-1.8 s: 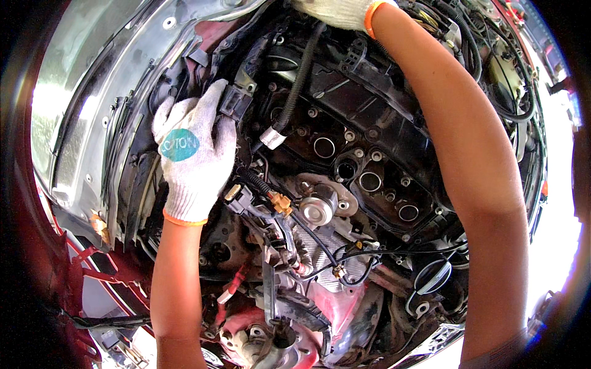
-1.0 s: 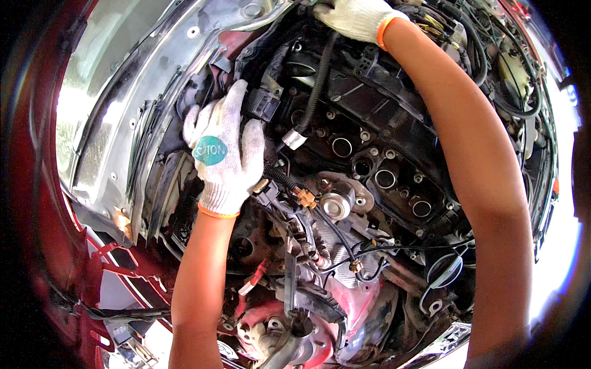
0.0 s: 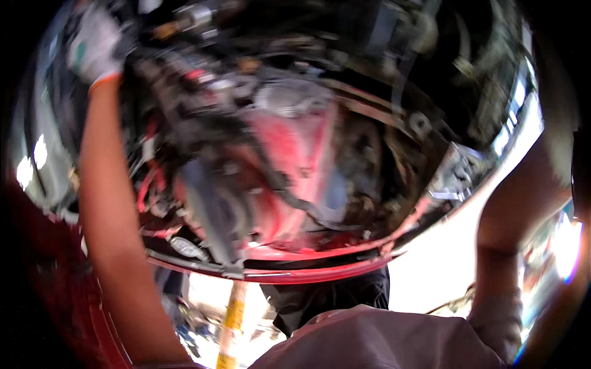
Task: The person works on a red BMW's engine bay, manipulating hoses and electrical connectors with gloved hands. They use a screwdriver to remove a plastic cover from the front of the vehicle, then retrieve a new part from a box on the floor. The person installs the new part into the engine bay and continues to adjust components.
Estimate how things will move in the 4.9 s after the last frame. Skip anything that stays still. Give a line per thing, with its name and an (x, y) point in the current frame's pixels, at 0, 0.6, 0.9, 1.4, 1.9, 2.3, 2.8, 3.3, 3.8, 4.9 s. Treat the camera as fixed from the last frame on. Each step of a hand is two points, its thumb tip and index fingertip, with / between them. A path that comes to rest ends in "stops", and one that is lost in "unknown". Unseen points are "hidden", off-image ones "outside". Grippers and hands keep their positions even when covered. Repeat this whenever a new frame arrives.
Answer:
left hand: (101, 31)/(94, 19) (108, 280)/(74, 229) (288, 293)/(297, 302) (295, 285)/(303, 290) (348, 263)/(346, 261) (446, 235)/(441, 229) (515, 90)/(511, 79) outside (493, 6)/outside (494, 5)/outside
right hand: (543, 143)/(520, 71) (405, 266)/(403, 265) (406, 261)/(400, 260) (415, 257)/(414, 255) (442, 240)/(437, 236) (481, 222)/(478, 221) (513, 187)/(508, 190) (534, 119)/(531, 118) (517, 13)/(514, 14) unknown

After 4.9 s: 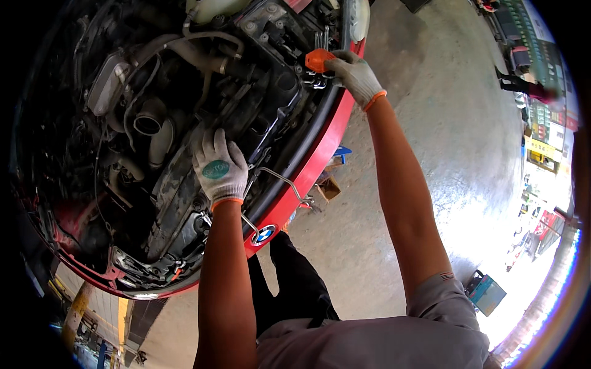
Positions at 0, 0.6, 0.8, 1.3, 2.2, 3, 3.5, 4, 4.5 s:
left hand: (230, 141)/(218, 128) (229, 141)/(218, 128) (230, 141)/(218, 128) (231, 141)/(219, 129) (240, 138)/(223, 126) (242, 136)/(225, 124) (241, 136)/(224, 125) (241, 135)/(225, 127) (226, 126)/(217, 118)
right hand: (330, 61)/(331, 57) (331, 66)/(338, 58) (332, 81)/(336, 76) (290, 122)/(299, 119) (328, 125)/(323, 118) (319, 133)/(313, 127) (314, 129)/(308, 131) (319, 186)/(314, 177) (316, 260)/(314, 249)

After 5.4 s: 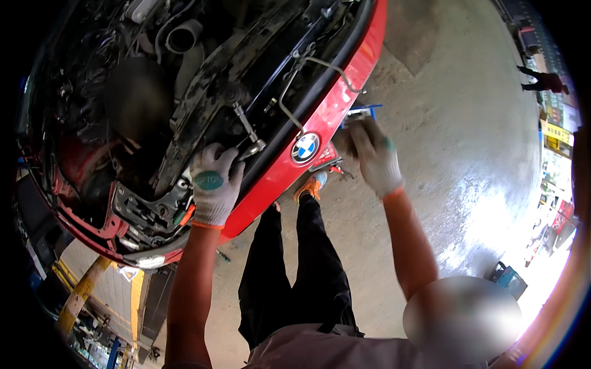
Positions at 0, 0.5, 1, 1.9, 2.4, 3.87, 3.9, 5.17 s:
ratchet with green and orange handle: (186, 216) (186, 216) (186, 216) (186, 216) (186, 216) (184, 268) (198, 270) (357, 155)
chrome ratchet with extension bar: (248, 152) (246, 153) (209, 146) (187, 276) (205, 278) (215, 300) (217, 300) (339, 255)
left hand: (239, 165)/(233, 151) (237, 162)/(233, 154) (212, 162)/(207, 158) (187, 269)/(182, 259) (201, 268)/(201, 253) (207, 284)/(205, 277) (209, 283)/(207, 277) (336, 249)/(333, 240)
right hand: (351, 138)/(346, 129) (332, 23)/(328, 15) (267, 165)/(261, 151) (240, 165)/(237, 156) (217, 276)/(212, 266) (207, 275)/(201, 259) (220, 277)/(211, 260) (356, 160)/(355, 164)

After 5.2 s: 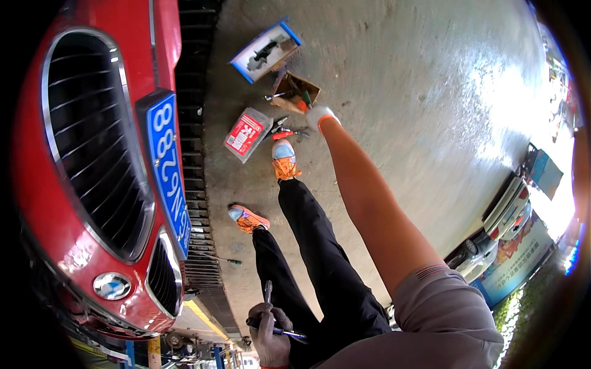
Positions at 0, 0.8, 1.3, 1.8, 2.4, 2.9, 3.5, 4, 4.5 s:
ratchet with green and orange handle: (304, 101) (292, 95) hidden hidden hidden hidden hidden hidden hidden
chrome ratchet with extension bar: (273, 329) (267, 331) (266, 354) (229, 360) (227, 356) (225, 355) stops
small metal sockets: hidden hidden hidden (95, 292) hidden hidden hidden (97, 311) hidden
left hand: (274, 313)/(266, 305) (262, 311)/(260, 307) (257, 337)/(255, 329) (218, 349)/(216, 343) (215, 346)/(212, 339) (213, 347)/(212, 339) (212, 345)/(210, 338) stops
right hand: (306, 109)/(310, 112) (306, 118)/(308, 119) (247, 220)/(240, 209) (115, 309)/(102, 299) (112, 277)/(103, 267) (107, 272)/(95, 260) (109, 280)/(106, 274) (82, 306)/(79, 295) (118, 295)/(116, 278)

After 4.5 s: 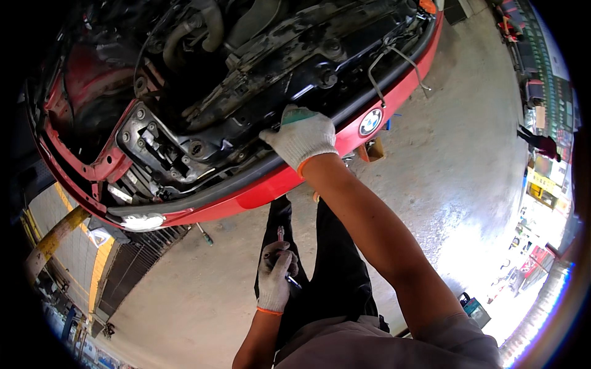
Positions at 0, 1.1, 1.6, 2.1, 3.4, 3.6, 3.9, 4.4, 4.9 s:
chrome ratchet with extension bar: (284, 275) (301, 262) (288, 270) (258, 261) (256, 266) (257, 264) (250, 263) (248, 267) (239, 263)
left hand: (287, 254)/(285, 245) (277, 250)/(276, 242) (266, 251)/(265, 243) (255, 240)/(259, 231) (273, 244)/(268, 233) (278, 246)/(273, 235) (280, 247)/(274, 235) (285, 253)/(278, 241) (280, 246)/(273, 234)
right hand: (267, 131)/(295, 122) (278, 145)/(286, 130) (269, 136)/(273, 130) (244, 148)/(266, 137) (313, 106)/(332, 97) (325, 105)/(329, 98) (320, 106)/(322, 100) (296, 119)/(294, 110) (289, 118)/(286, 113)

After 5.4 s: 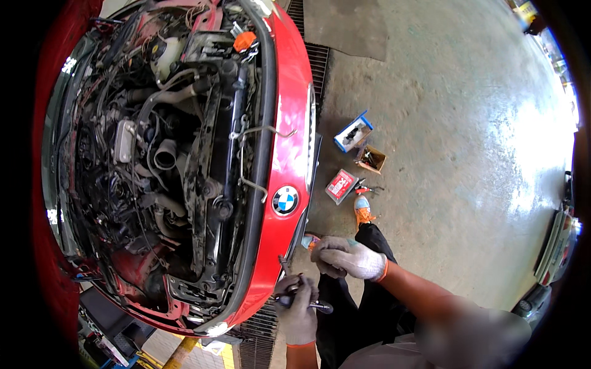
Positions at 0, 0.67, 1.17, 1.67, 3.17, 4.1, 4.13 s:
chrome ratchet with extension bar: (304, 303) (352, 284) (358, 266) (348, 267) (370, 158) hidden hidden
small metal sockets: hidden (387, 183) (373, 169) hidden hidden hidden hidden
left hand: (307, 287)/(297, 279) (386, 241)/(379, 238) (368, 246)/(361, 244) (369, 234)/(365, 231) (348, 256)/(348, 257) (253, 201)/(251, 194) (253, 196)/(249, 190)
right hand: (323, 253)/(314, 258) (384, 181)/(383, 179) (378, 162)/(375, 164) (356, 215)/(347, 219) (377, 199)/(377, 203) (294, 68)/(309, 57) (291, 66)/(307, 57)

